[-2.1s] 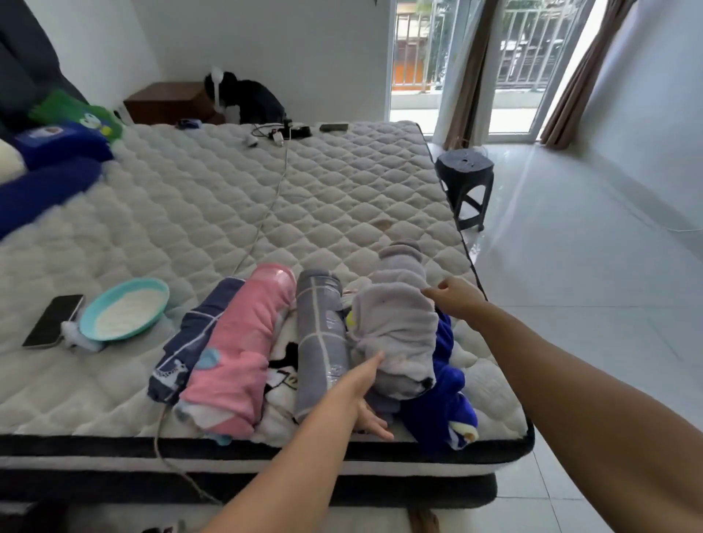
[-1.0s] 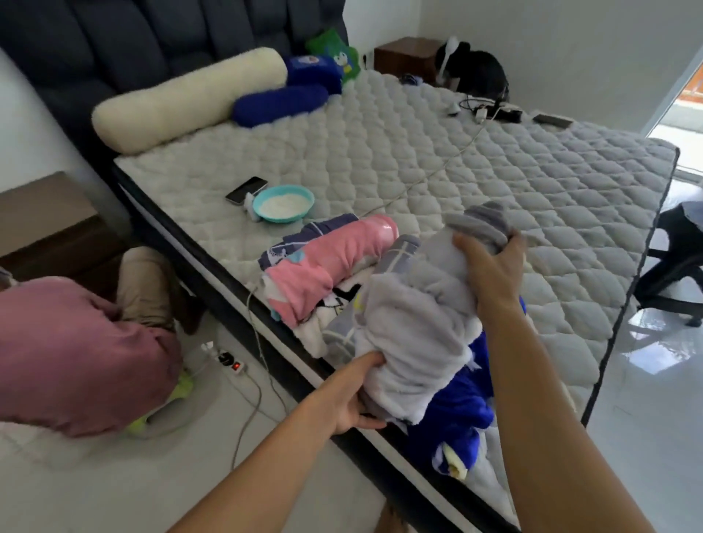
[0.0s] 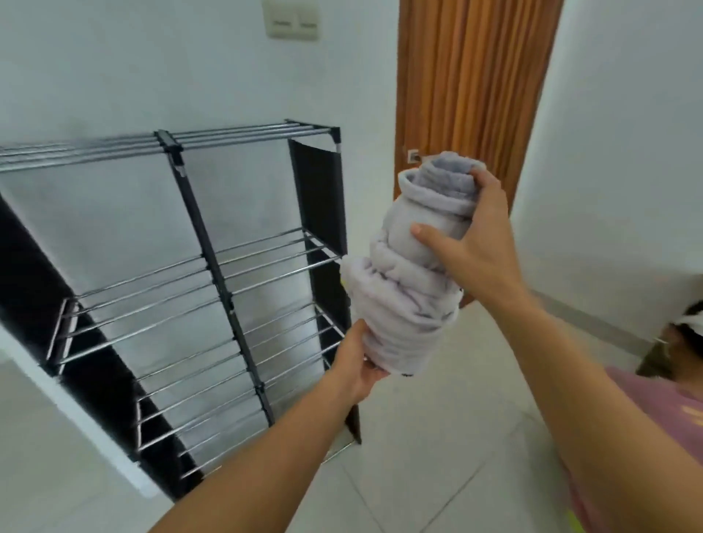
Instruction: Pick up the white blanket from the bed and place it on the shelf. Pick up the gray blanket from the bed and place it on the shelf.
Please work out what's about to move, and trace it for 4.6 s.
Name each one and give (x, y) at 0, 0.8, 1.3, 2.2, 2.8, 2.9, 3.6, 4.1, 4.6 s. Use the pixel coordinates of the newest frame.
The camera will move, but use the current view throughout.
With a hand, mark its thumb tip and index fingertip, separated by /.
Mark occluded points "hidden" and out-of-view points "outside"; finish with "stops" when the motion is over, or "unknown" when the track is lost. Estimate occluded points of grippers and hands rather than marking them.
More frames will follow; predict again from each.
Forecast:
white-gray rolled blanket: (415, 266) (293, 221) (293, 231) stops
left hand: (373, 315)/(388, 319) (289, 256)/(301, 267) (306, 244)/(305, 247) (348, 289)/(344, 292) outside outside unknown
right hand: (414, 224)/(457, 168) (263, 183)/(273, 152) (279, 215)/(299, 203) (348, 263)/(346, 253) outside unknown

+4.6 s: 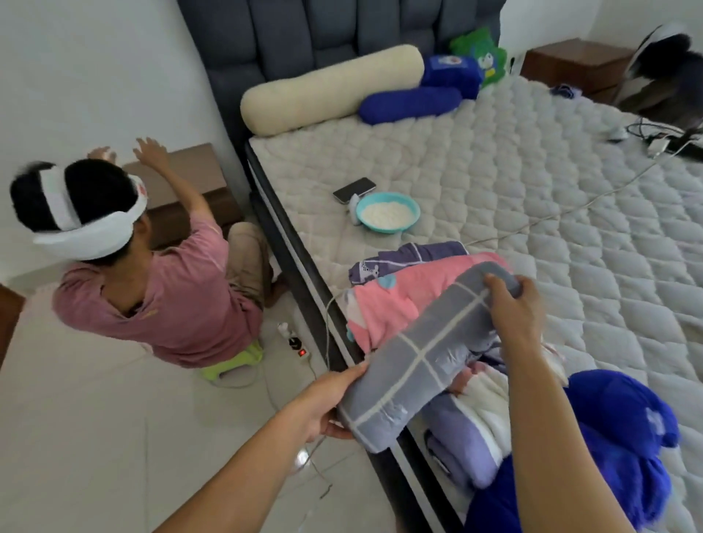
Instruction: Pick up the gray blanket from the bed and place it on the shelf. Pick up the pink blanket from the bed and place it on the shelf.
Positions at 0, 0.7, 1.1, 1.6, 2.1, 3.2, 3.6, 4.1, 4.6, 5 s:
gray checked rolled blanket: (426, 354) outside hidden hidden hidden hidden hidden hidden hidden hidden
left hand: (370, 361)/(370, 386) outside outside unknown
right hand: (488, 273)/(498, 278) outside unknown

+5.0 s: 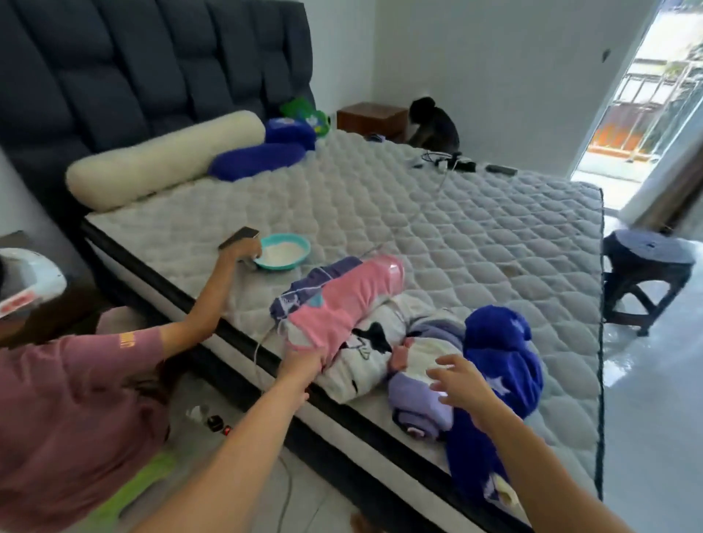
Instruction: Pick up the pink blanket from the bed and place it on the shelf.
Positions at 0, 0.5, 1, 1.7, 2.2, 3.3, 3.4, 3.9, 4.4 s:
pink rolled blanket: (343, 304) (349, 304) (347, 304) (219, 269) hidden hidden hidden hidden hidden
left hand: (332, 347)/(316, 353) (297, 303)/(295, 319) (314, 294)/(303, 323) unknown
right hand: (429, 375)/(429, 370) (388, 261)/(401, 260) (382, 257)/(394, 265) (240, 187)/(251, 172) unknown

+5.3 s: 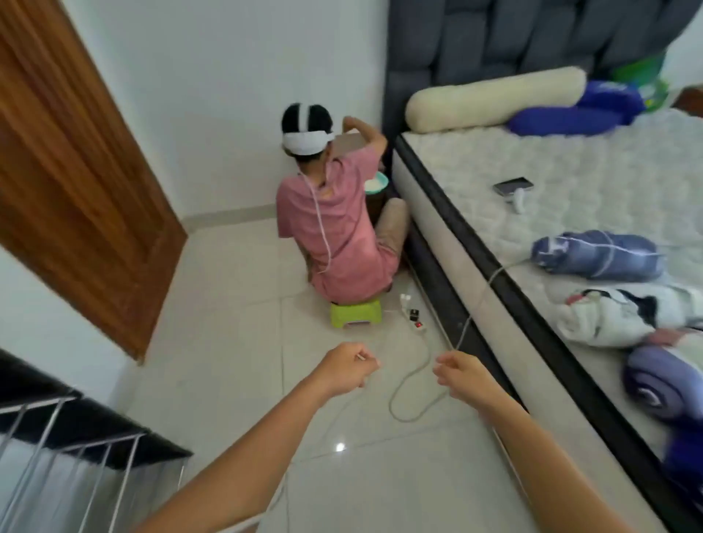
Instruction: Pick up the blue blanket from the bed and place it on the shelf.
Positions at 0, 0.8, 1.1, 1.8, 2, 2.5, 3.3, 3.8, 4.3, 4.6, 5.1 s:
blue star blanket: (683, 467) (683, 467) (683, 467) (683, 476) (701, 474) (679, 308) (84, 398) outside outside outside outside
left hand: (379, 361)/(374, 367) outside/(700, 431) outside/(688, 435) outside outside outside/(697, 366) outside outside outside outside outside
right hand: (431, 370)/(430, 364) outside outside outside outside outside outside unknown

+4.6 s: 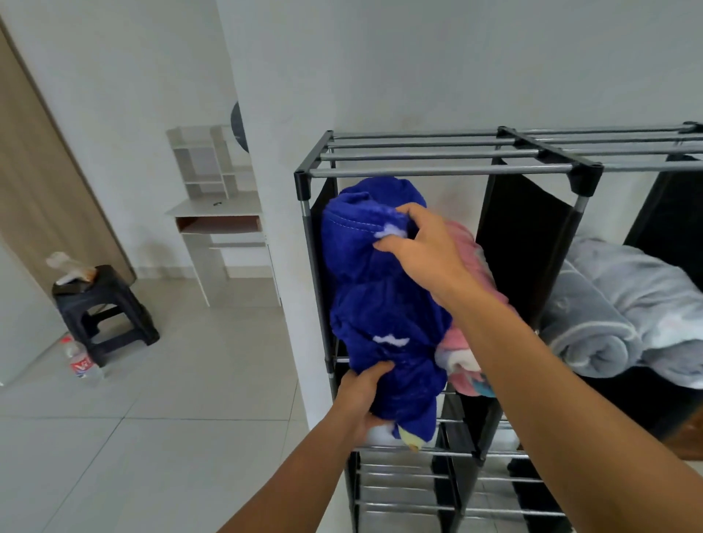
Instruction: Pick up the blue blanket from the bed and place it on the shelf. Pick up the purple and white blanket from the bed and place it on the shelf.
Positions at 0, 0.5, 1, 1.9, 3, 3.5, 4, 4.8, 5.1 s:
left hand: (395, 365)/(386, 360) (396, 348)/(373, 344) (412, 380)/(376, 331) unknown
right hand: (375, 241)/(380, 228) (385, 264)/(399, 228) (414, 307)/(413, 291) unknown

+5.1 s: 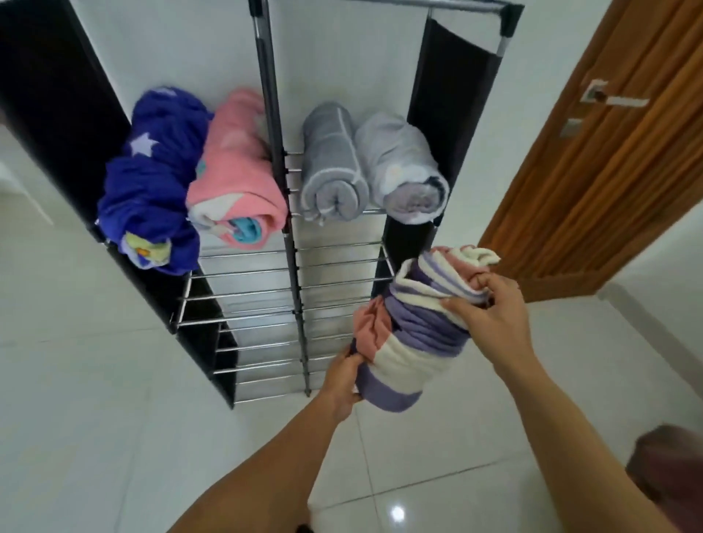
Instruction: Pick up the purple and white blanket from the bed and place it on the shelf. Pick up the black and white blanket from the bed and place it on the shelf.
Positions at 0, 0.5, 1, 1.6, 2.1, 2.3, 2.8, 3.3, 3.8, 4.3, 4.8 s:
purple and white striped blanket: (415, 327) (360, 289) (373, 272) (373, 264) (370, 266) (370, 266) hidden hidden hidden hidden hidden
left hand: (371, 356)/(371, 342) (339, 312)/(342, 316) (377, 299)/(367, 285) (379, 297)/(374, 273) (403, 356)/(402, 352) (478, 428)/(483, 427) unknown
right hand: (443, 300)/(462, 291) (375, 254)/(381, 243) (381, 274)/(389, 262) (387, 283)/(392, 270) (444, 354)/(447, 351) (522, 501)/(524, 499) unknown

